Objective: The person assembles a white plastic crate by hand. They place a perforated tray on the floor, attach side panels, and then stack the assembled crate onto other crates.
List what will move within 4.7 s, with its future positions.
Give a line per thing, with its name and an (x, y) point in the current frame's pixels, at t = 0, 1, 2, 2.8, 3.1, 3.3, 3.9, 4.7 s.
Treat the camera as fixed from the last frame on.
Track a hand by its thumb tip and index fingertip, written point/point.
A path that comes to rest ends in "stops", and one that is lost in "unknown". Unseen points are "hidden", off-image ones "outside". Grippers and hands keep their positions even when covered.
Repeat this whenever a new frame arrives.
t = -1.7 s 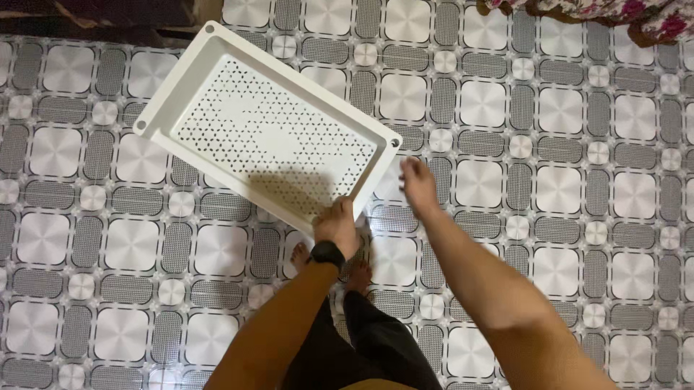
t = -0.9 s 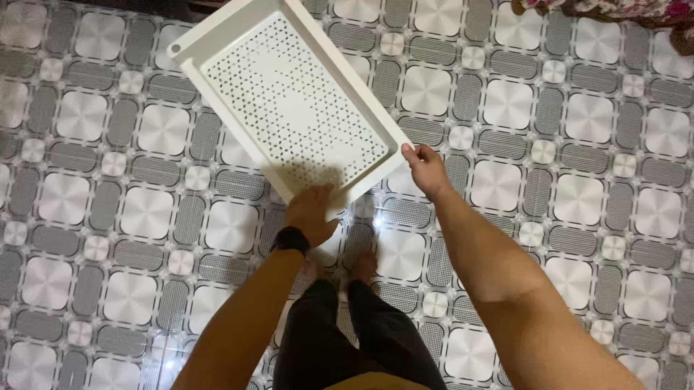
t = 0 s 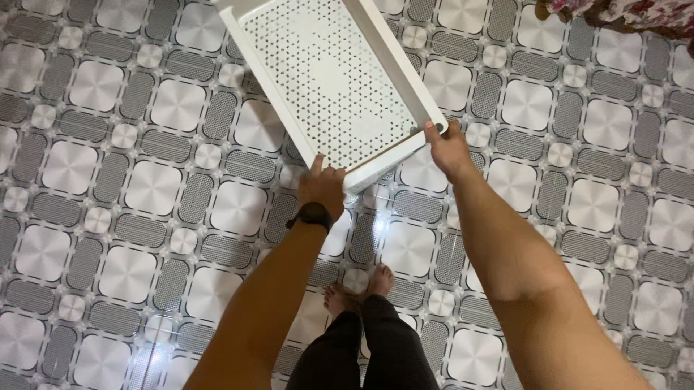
white perforated plastic crate rack: (329, 76) (336, 72) (344, 69) (343, 66) (341, 61) (342, 68) stops
left hand: (341, 194)/(340, 176) (335, 179)/(336, 176) (312, 191)/(315, 176) (310, 186)/(316, 172) (309, 189)/(312, 173) stops
right hand: (427, 123)/(435, 124) (434, 104)/(436, 108) (396, 123)/(397, 137) (355, 157)/(355, 167) (401, 139)/(396, 156) (448, 118)/(438, 134) (516, 116)/(499, 141) (405, 146)/(399, 157)

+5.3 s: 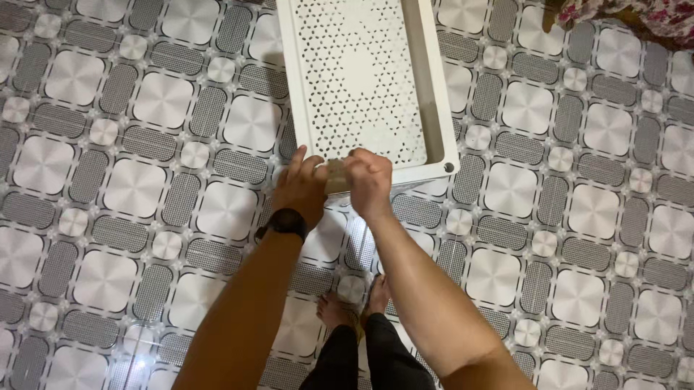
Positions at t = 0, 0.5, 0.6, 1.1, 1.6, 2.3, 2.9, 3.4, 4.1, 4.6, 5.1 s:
white perforated plastic crate rack: (363, 69) (359, 67) (362, 66) (360, 71) (362, 74) (359, 73) (359, 72) (368, 73) (351, 68) (346, 70) (343, 73)
left hand: (318, 190)/(323, 170) (320, 184)/(321, 176) (322, 183)/(322, 175) (323, 198)/(319, 171) (322, 199)/(316, 175) (315, 195)/(316, 171) (325, 190)/(322, 180) (332, 179)/(327, 166) (330, 155)/(325, 169) (329, 159)/(314, 184) (329, 151)/(320, 176)
right hand: (357, 164)/(351, 176) (442, 126)/(433, 145) (449, 128)/(443, 142) (454, 158)/(463, 147) (441, 168)/(435, 167) (398, 130)/(410, 112) (362, 136)/(370, 139) (344, 167)/(356, 185) (355, 149)/(363, 171) (418, 148)/(422, 165) (412, 144)/(415, 161)

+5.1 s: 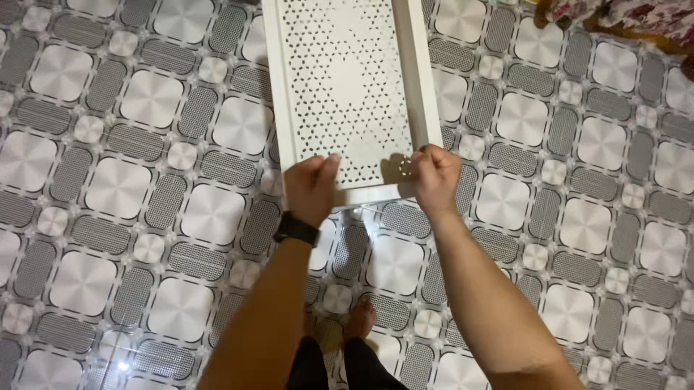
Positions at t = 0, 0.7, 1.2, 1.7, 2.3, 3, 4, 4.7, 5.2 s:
white perforated plastic crate rack: (352, 80) (353, 70) (366, 71) (367, 73) (364, 78) (362, 82) (374, 74) (369, 77) (369, 80)
left hand: (335, 159)/(325, 185) (354, 149)/(354, 169) (350, 167)/(348, 181) (352, 171)/(354, 179) (353, 173)/(352, 185) (340, 208)/(337, 180) (327, 198)/(319, 154) (320, 205)/(324, 185) (316, 203)/(322, 185)
right hand: (420, 154)/(422, 171) (381, 167)/(394, 184) (371, 162)/(383, 180) (370, 172)/(381, 187) (469, 161)/(473, 178) (389, 180)/(388, 192) (334, 181)/(330, 193) (431, 159)/(425, 172) (472, 152)/(471, 163)

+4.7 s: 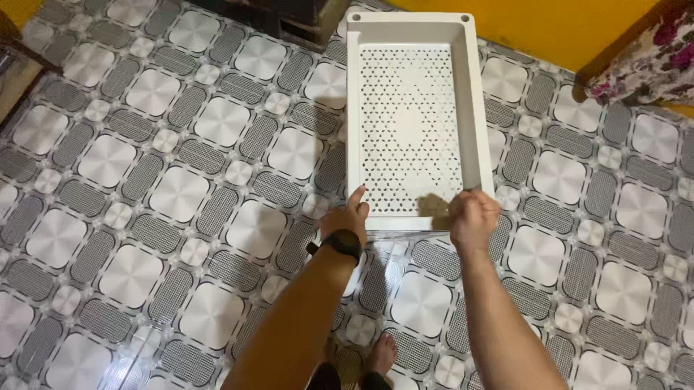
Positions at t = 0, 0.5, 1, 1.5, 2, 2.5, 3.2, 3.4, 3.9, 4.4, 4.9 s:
white perforated plastic crate rack: (415, 121) (416, 123) (419, 119) (426, 115) (426, 114) (412, 112) (406, 140) (412, 147) (429, 144) (464, 167) (429, 134)
left hand: (357, 228)/(362, 211) (354, 225)/(361, 210) (361, 218)/(368, 198) (366, 226)/(367, 175) (373, 235)/(365, 175) (370, 240)/(362, 179) (443, 278)/(432, 245) (450, 273)/(449, 237) (315, 190)/(332, 174) (379, 271)/(397, 243) (437, 233)/(448, 219)
right hand: (466, 197)/(460, 208) (505, 198)/(503, 208) (421, 196)/(412, 208) (375, 197)/(368, 208) (429, 192)/(434, 209) (490, 184)/(485, 197) (494, 223)/(492, 213) (514, 209)/(523, 189) (533, 212)/(546, 172) (479, 219)/(524, 215) (489, 178)/(506, 161)

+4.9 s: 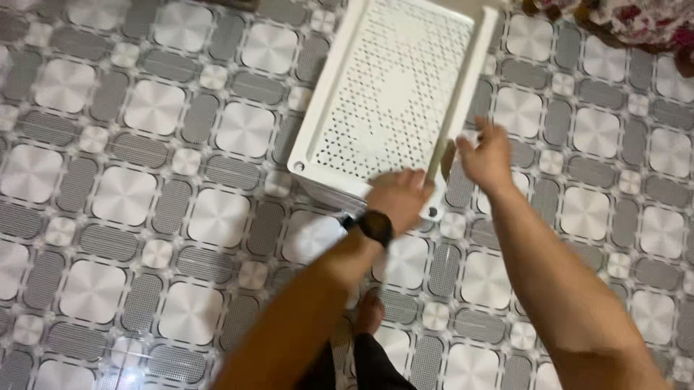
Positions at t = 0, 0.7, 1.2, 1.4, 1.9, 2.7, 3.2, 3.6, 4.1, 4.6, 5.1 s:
white perforated plastic crate rack: (395, 97) (398, 87) (404, 84) (406, 83) (402, 81) (405, 88) (406, 94) (409, 91) (422, 87) stops
left hand: (414, 203)/(425, 187) (396, 210)/(384, 186) (359, 191)/(361, 179) (357, 191)/(361, 183) (358, 189)/(362, 181) (353, 201)/(366, 184) (355, 194)/(363, 183) (360, 208)/(373, 182) (373, 199)/(374, 190) (371, 215)/(370, 198) (370, 213)/(370, 194)
right hand: (462, 137)/(478, 116) (442, 177)/(441, 192) (442, 167)/(450, 188) (460, 166)/(453, 189) (401, 175)/(404, 198) (494, 174)/(479, 198) (447, 176)/(452, 195) (453, 167)/(466, 182) (420, 178)/(427, 200) (403, 175)/(410, 196) (398, 180)/(409, 200)

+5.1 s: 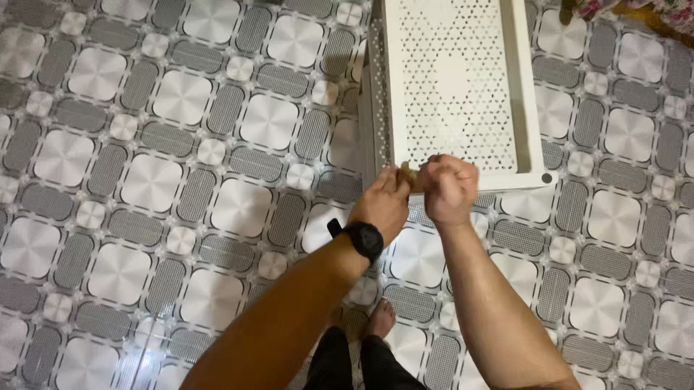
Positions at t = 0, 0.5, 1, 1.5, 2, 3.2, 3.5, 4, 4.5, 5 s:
white perforated plastic crate rack: (455, 74) (450, 73) (444, 69) (439, 68) (441, 73) (448, 75) (447, 75) (441, 74) (438, 79) (434, 81)
left hand: (398, 201)/(397, 182) (387, 204)/(398, 175) (418, 158)/(400, 171) (413, 176)/(396, 184) (411, 182)/(394, 190) (420, 170)/(410, 189) (431, 172)/(423, 188) (425, 170)/(409, 193) (405, 165)/(392, 169) (380, 181)/(380, 179)
right hand: (432, 167)/(443, 188) (466, 163)/(459, 178) (468, 149)/(469, 169) (466, 158)/(466, 179) (514, 156)/(514, 177) (450, 174)/(457, 195) (452, 174)/(446, 189) (505, 162)/(494, 176) (496, 161)/(498, 165) (515, 185)/(508, 178)

